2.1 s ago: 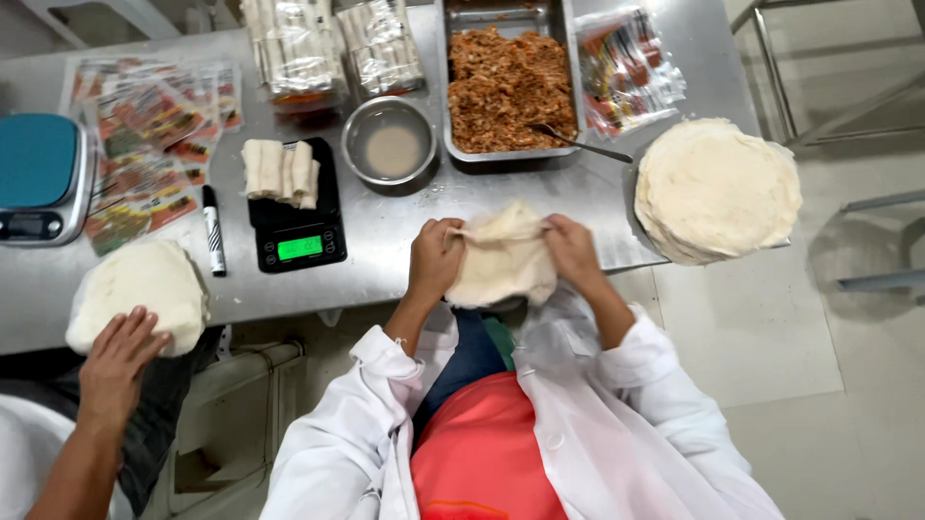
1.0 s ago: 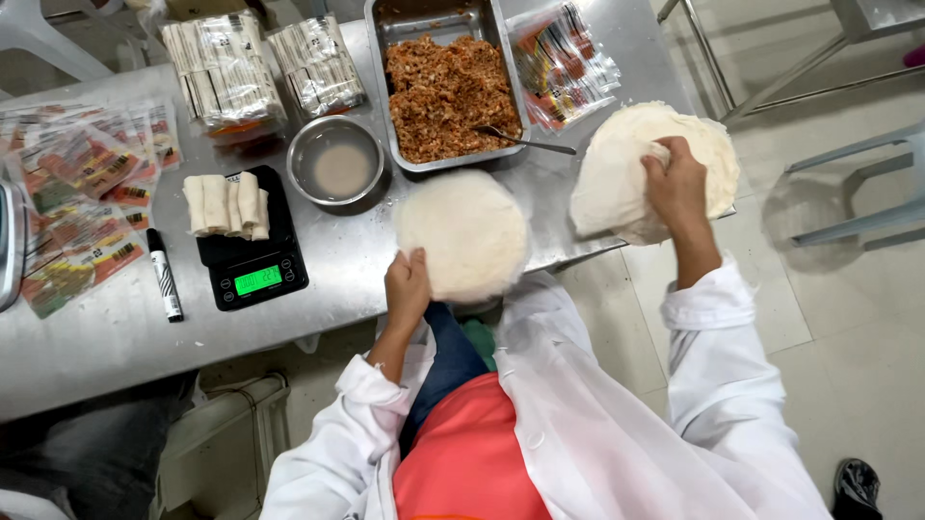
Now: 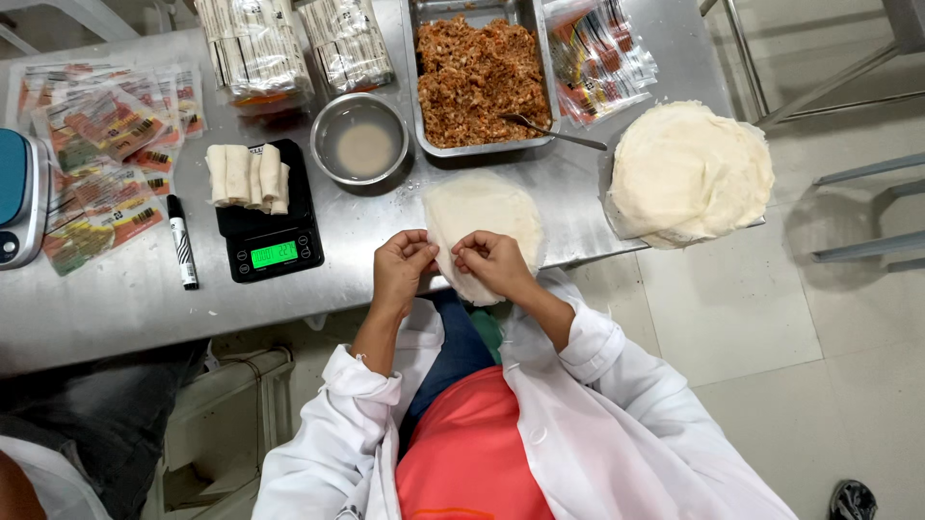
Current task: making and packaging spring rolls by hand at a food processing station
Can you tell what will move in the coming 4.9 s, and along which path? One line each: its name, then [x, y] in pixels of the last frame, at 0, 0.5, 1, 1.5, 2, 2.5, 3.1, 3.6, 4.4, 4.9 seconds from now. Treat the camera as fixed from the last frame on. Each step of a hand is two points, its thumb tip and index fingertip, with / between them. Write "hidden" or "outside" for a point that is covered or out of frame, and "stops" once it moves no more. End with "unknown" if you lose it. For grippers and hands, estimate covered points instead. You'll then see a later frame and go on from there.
thin stack of round wrappers: [486, 231] [482, 230] [465, 242] [510, 238] [665, 182] [687, 185] stops
single spring roll wrapper: hidden hidden hidden [448, 249] [464, 232] [505, 285] [477, 233] [485, 237] [471, 233] [471, 233]
metal spoon: [554, 133] [554, 133] [554, 133] [554, 133] [554, 133] [554, 133] [554, 133] [554, 133] [539, 134] [518, 238]
left hand: [435, 247]/[431, 236] [460, 262]/[435, 241] [447, 263]/[457, 258] [416, 229]/[424, 245] [399, 222]/[403, 247] [478, 274]/[495, 264] [427, 211]/[416, 180] [459, 222]/[451, 203] [481, 289]/[486, 269] [470, 279]/[472, 276]
right hand: [461, 252]/[453, 251] [456, 258]/[449, 260] [473, 234]/[476, 215] [544, 193]/[546, 208] [738, 157]/[731, 167] [533, 222]/[486, 240] [513, 198]/[507, 184] [513, 174]/[515, 162] [555, 137]/[563, 129] [547, 241]/[546, 241]

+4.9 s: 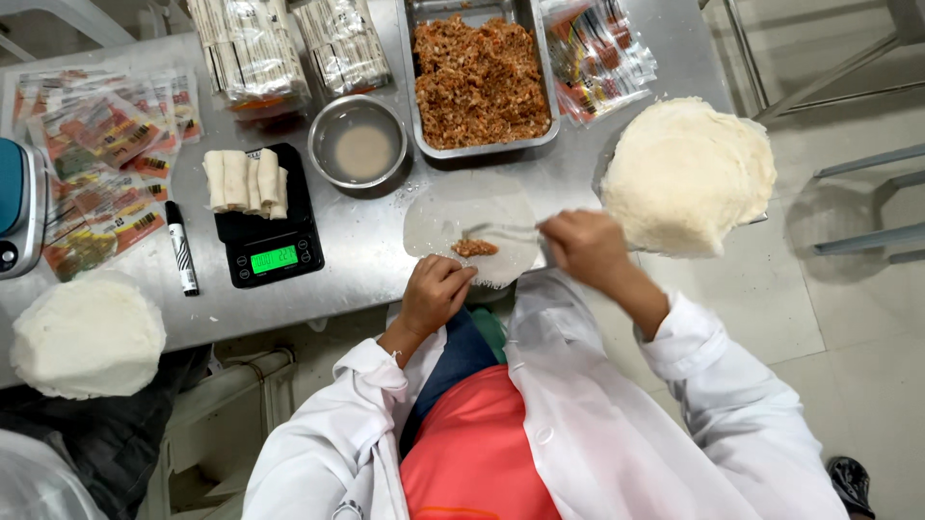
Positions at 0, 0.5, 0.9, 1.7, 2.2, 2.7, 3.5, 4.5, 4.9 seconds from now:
single spring roll wrapper: [471, 231] [471, 231] [466, 232] [464, 212] [467, 212] [478, 204] [465, 230] [463, 222] [457, 222]
metal spoon: [517, 233] [556, 127] stops
left hand: [470, 275]/[472, 272] [467, 277]/[470, 272] [468, 279]/[470, 273] [470, 240]/[467, 230] [456, 242]/[450, 239] [448, 239]/[453, 236] [462, 258]/[457, 233] [461, 240]/[455, 237] [462, 227]/[454, 222]
right hand: [547, 236]/[545, 236] [497, 183]/[485, 134] [490, 250]/[487, 246] [474, 249]/[469, 231] [480, 249]/[474, 224] [462, 240]/[456, 232] [484, 261]/[458, 226] [471, 245]/[454, 222] [470, 235]/[453, 208]

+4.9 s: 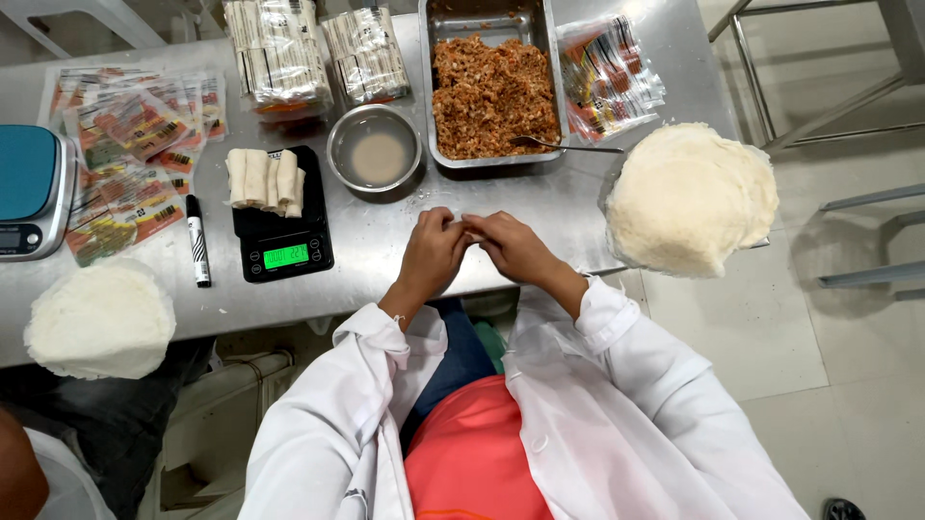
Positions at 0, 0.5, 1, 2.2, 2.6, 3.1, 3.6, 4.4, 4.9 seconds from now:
single spring roll wrapper: [465, 228] [455, 242] [435, 260] [445, 252] [447, 270] [221, 130] [234, 157] stops
printed clear plastic bag: hidden hidden hidden hidden [598, 53] [610, 40] [508, 248] [449, 257] [427, 241]
left hand: [469, 233]/[461, 229] [451, 244]/[453, 233] [424, 265]/[426, 255] [441, 256]/[440, 238] [441, 276]/[439, 262] [227, 139]/[215, 145] [439, 264]/[376, 183] [452, 305]/[451, 314] [429, 280]/[430, 240]
right hand: [477, 241]/[462, 214] [461, 247]/[446, 223] [416, 178]/[401, 158] [449, 261]/[443, 234] [596, 70]/[610, 29] [655, 59]/[648, 62] [535, 216]/[508, 211] [431, 302]/[422, 289] [454, 306]/[433, 266]

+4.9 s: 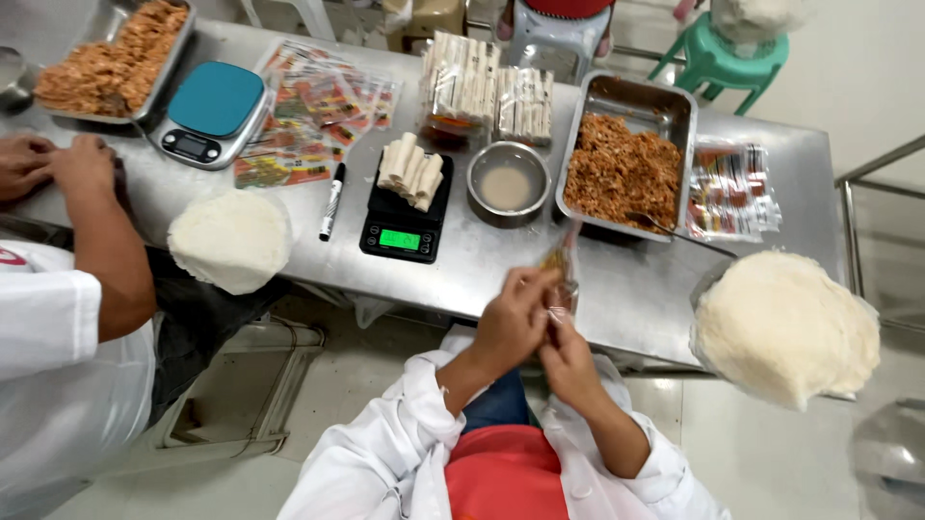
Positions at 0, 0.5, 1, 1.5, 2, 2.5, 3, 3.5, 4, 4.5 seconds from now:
printed clear plastic bag: [559, 272] [573, 292] [524, 285] [493, 288] [511, 273] [511, 273] [511, 273] [511, 273] [520, 278] [554, 264]
bunch of spring rolls: hidden hidden hidden [403, 164] [447, 214] [497, 270] [536, 278] [549, 269] [641, 265] [581, 310]
left hand: [538, 307]/[557, 273] [585, 383]/[623, 366] [485, 262]/[484, 250] [479, 265]/[472, 254] [440, 246]/[455, 249] [490, 247]/[507, 249] [561, 279]/[558, 266] [584, 278]/[577, 256] [576, 290]/[574, 290] [585, 301]/[582, 301]
right hand: [545, 340]/[541, 298] [592, 273]/[561, 248] [607, 252]/[613, 228] [383, 175]/[376, 165] [430, 223]/[397, 216] [501, 280]/[505, 240] [545, 283]/[553, 256] [554, 291]/[564, 261] [639, 280]/[660, 252] [575, 319]/[582, 287]

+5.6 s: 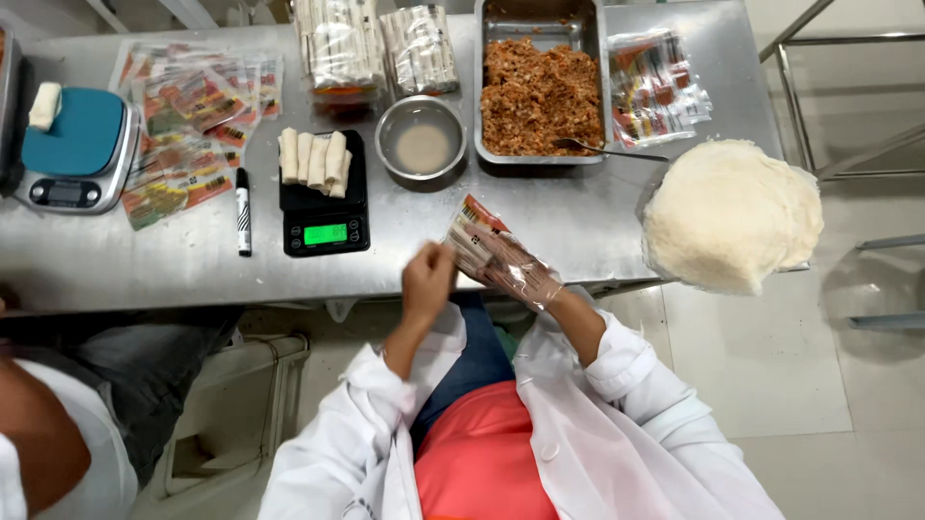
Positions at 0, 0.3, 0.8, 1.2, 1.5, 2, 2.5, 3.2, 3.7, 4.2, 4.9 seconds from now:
printed clear plastic bag: [500, 254] [469, 261] [461, 248] [442, 254] [442, 254] [442, 254] [442, 254] [442, 254] [462, 250] [463, 249] [464, 261]
bunch of spring rolls: [474, 244] [461, 266] [445, 265] [431, 265] [431, 265] [431, 265] [431, 265] [431, 265] [431, 265] [431, 265] [440, 269]
bunch of spring rolls: hidden hidden [336, 170] [361, 197] [395, 234] [339, 244] [331, 271] [388, 244] [542, 196] [518, 252] [472, 251]
left hand: [451, 248]/[452, 260] [445, 225]/[443, 230] [448, 268]/[438, 265] [369, 240]/[368, 228] [394, 247]/[394, 235] [358, 237]/[354, 217] [332, 249]/[322, 238] [425, 238]/[404, 214] [548, 270]/[519, 219] [528, 254]/[524, 232] [424, 226]/[409, 223]
right hand: [477, 292]/[472, 256] [473, 280]/[476, 263] [340, 218]/[333, 179] [374, 218]/[361, 182] [397, 242]/[396, 216] [361, 261]/[344, 238] [327, 191]/[330, 153] [407, 255]/[384, 224] [536, 212]/[550, 170] [524, 266]/[518, 233] [479, 261]/[472, 235]

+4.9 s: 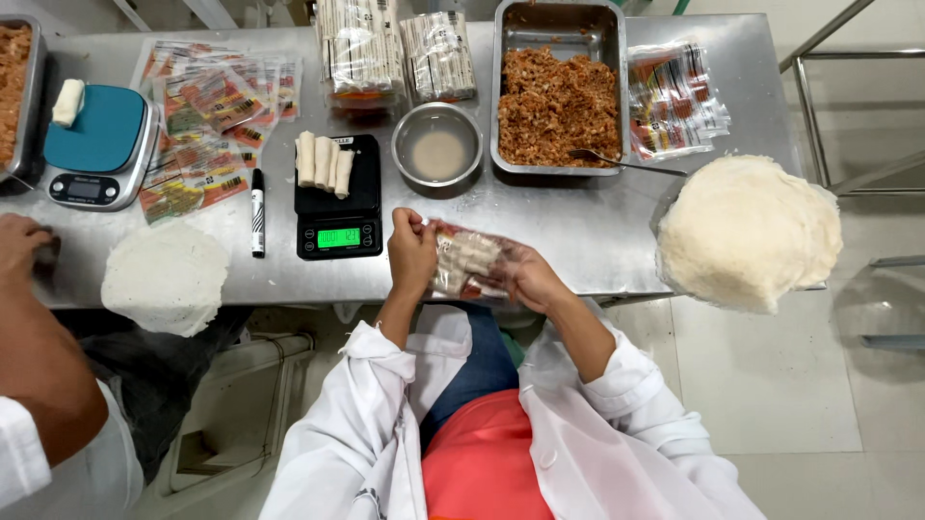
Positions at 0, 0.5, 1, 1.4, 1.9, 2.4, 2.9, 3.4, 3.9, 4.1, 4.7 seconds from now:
printed clear plastic bag: [470, 263] [489, 261] [469, 243] [473, 241] [442, 225] [464, 255] [464, 255] [464, 255] [478, 249] [482, 248] [500, 262]
bunch of spring rolls: [447, 270] [464, 271] [446, 247] [460, 242] [456, 248] [452, 253] [452, 253] [452, 253] [452, 253] [452, 253] [472, 243]
bunch of spring rolls: [478, 253] [486, 248] [464, 223] [468, 224] hidden hidden hidden hidden [474, 224] [474, 224] hidden
bunch of spring rolls: [332, 166] [332, 166] [332, 166] [332, 166] [327, 162] [358, 202] [423, 240] [461, 235] [600, 237] [606, 265] [523, 274]
left hand: [431, 227]/[417, 223] [464, 227]/[451, 223] [548, 249]/[546, 246] [471, 269]/[442, 219] [437, 278]/[406, 252] [341, 228]/[370, 220] [440, 246]/[432, 238] [500, 238]/[492, 211] [536, 287]/[539, 264] [528, 275]/[533, 268] [466, 246]/[475, 228]
right hand: [485, 263]/[479, 237] [509, 261]/[509, 247] [509, 276]/[494, 251] [495, 275]/[490, 276] [324, 206]/[306, 162] [379, 224]/[364, 189] [447, 246]/[445, 209] [485, 258]/[477, 224] [609, 253]/[614, 217] [615, 287]/[626, 252] [544, 296]/[539, 266]

